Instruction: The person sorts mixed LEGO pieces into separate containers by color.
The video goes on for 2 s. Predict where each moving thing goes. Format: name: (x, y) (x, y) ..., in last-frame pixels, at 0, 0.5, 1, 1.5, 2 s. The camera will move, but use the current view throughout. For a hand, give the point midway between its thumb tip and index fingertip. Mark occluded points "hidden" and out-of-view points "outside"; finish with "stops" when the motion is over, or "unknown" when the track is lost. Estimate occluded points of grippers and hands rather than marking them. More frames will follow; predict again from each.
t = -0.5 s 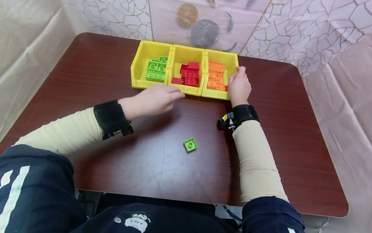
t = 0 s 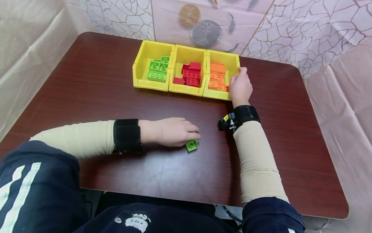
small green square LEGO brick: (192, 146) (191, 148) (169, 119) (156, 60) (157, 56)
left hand: (197, 138) (197, 147) (177, 119) (162, 63) (162, 56)

